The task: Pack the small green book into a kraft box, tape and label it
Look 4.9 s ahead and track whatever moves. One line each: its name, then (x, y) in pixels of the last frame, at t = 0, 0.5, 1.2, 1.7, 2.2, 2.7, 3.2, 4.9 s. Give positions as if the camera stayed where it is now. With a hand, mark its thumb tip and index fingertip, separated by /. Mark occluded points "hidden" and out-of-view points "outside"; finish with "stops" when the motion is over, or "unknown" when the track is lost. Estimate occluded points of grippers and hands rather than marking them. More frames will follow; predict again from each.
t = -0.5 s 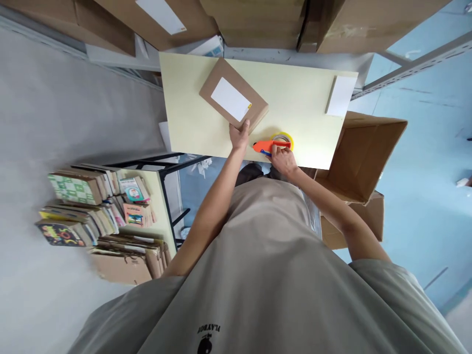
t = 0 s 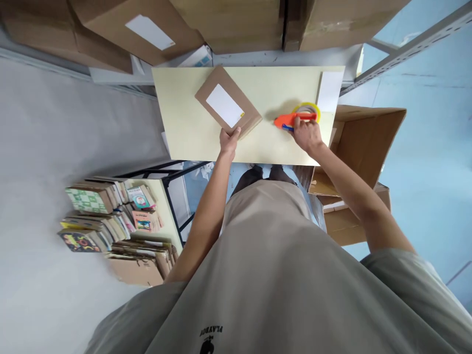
small kraft box: (228, 103) (236, 116) (232, 121) (223, 127) (224, 127) (221, 125) (198, 128) (232, 132)
orange and blue tape dispenser: (296, 120) (258, 138) (297, 133) (262, 144) (287, 125) (273, 112) (277, 31) hidden
left hand: (243, 124)/(233, 125) (243, 116)/(220, 102) (257, 114)/(233, 101) (259, 142)/(251, 122) (259, 145)/(254, 126) (252, 147)/(251, 131) (259, 80)/(262, 83) (219, 126)/(221, 131)
right hand: (288, 128)/(298, 118) (260, 146)/(259, 139) (292, 143)/(297, 132) (260, 155)/(258, 150) (283, 137)/(288, 125) (265, 121)/(273, 115) (270, 55)/(285, 51) (270, 127)/(265, 139)

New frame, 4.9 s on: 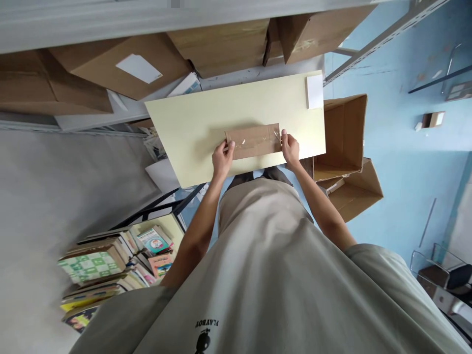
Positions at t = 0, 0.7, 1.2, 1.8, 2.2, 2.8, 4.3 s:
small kraft box: (253, 141) (262, 135) (272, 124) stops
white shipping label: (315, 91) (315, 91) (315, 91) (315, 91) (315, 91) (313, 91) (323, 71)
left hand: (234, 140)/(234, 144) (243, 144)/(241, 146) (250, 146)/(246, 139) (276, 120)/(273, 118) (287, 113)/(286, 112) (301, 106)/(304, 103) (315, 108)/(306, 90)
right hand: (284, 128)/(275, 142) (285, 133)/(281, 137) (298, 135)/(293, 127) (311, 105)/(304, 104) (307, 100)/(301, 99) (311, 80)/(304, 76) (320, 48)/(317, 55)

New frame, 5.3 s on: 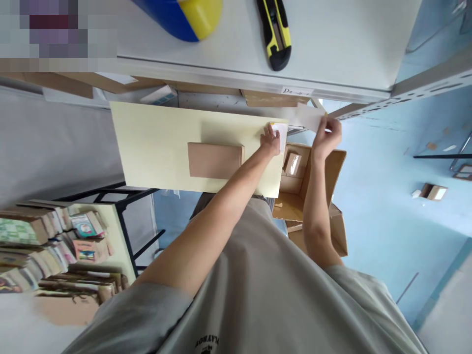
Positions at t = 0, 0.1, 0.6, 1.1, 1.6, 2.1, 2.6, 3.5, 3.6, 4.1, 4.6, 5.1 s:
white shipping label: (304, 117) (315, 114) (223, 163) (168, 195) (141, 198) (116, 195) (114, 188) (174, 187) (177, 185) (182, 193) (216, 166) (218, 163)
left hand: (285, 154)/(277, 130) (286, 149)/(280, 129) (208, 184)/(210, 183) (178, 203)/(184, 199) (147, 205)/(153, 204) unknown
right hand: (331, 116)/(319, 114) (307, 130)/(305, 124) (242, 150)/(248, 153) (175, 200)/(184, 193) (139, 205)/(151, 205) (100, 201)/(134, 200) (101, 197)/(138, 194) (195, 184)/(211, 183) (198, 185)/(213, 184) (191, 212)/(194, 214) (227, 166)/(234, 171) (233, 163)/(234, 167)

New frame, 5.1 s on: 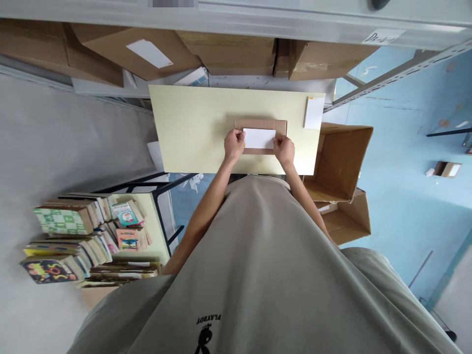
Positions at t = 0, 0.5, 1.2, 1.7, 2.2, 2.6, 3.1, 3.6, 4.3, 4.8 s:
small kraft box: (260, 136) (260, 136) (260, 136) (260, 132) (262, 132) (265, 131) (258, 148) (248, 144) (320, 174) (325, 152)
left hand: (242, 132)/(243, 135) (242, 132)/(243, 135) (243, 132)/(243, 134) (241, 130)/(242, 133) (249, 142)/(244, 130) (238, 156)/(239, 147) (232, 149)/(229, 146) (237, 149)/(233, 149) (340, 160)/(342, 157) (335, 160)/(338, 156)
right hand: (273, 138)/(273, 143) (275, 139)/(273, 141) (250, 153)/(255, 133) (245, 147)/(242, 130) (258, 145)/(266, 128) (276, 151)/(285, 143) (275, 160)/(278, 157) (279, 161)/(277, 151) (343, 186)/(337, 186) (340, 173)/(335, 174)

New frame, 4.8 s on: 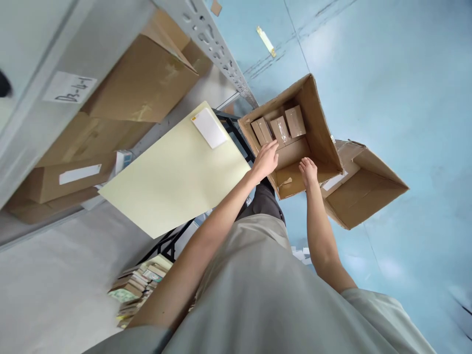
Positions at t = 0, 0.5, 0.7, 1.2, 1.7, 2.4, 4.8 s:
black 365 book: (133, 325) (133, 325) (133, 325) (133, 325) (133, 325) (133, 325) (175, 316)
left hand: (276, 153)/(280, 144) (213, 200)/(217, 186) (188, 223)/(183, 211) (154, 300)/(141, 299) (163, 318)/(158, 317) (172, 301)/(172, 300) (187, 314)/(188, 313)
right hand: (303, 155)/(303, 156) (261, 165)/(266, 161) (213, 189)/(224, 174) (119, 310)/(129, 288) (125, 332)/(137, 309) unknown

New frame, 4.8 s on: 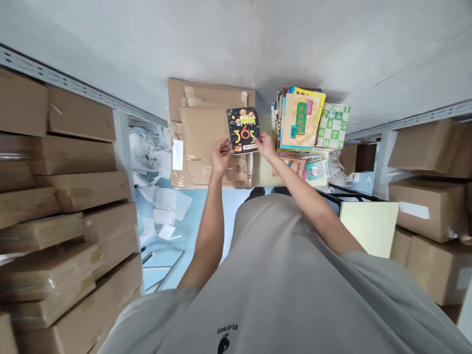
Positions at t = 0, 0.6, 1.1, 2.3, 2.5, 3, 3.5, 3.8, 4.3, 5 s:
black 365 book: (243, 130) (276, 133) (381, 227) (436, 299) (438, 307) (440, 298) (456, 314) (445, 304) (439, 287) (443, 298)
left hand: (235, 149)/(228, 140) (259, 142)/(257, 143) (361, 218)/(350, 210) (405, 293)/(405, 283) (428, 292)/(411, 272) (430, 293)/(412, 276) (441, 285)/(421, 268) (438, 294)/(411, 274) (413, 281)/(403, 270) (432, 286)/(412, 268)
right hand: (246, 135)/(254, 138) (286, 148)/(286, 148) (388, 238)/(376, 223) (431, 296)/(409, 282) (439, 313)/(416, 293) (436, 304)/(417, 281) (453, 320)/(430, 294) (444, 312)/(419, 286) (428, 285)/(415, 272) (442, 305)/(416, 284)

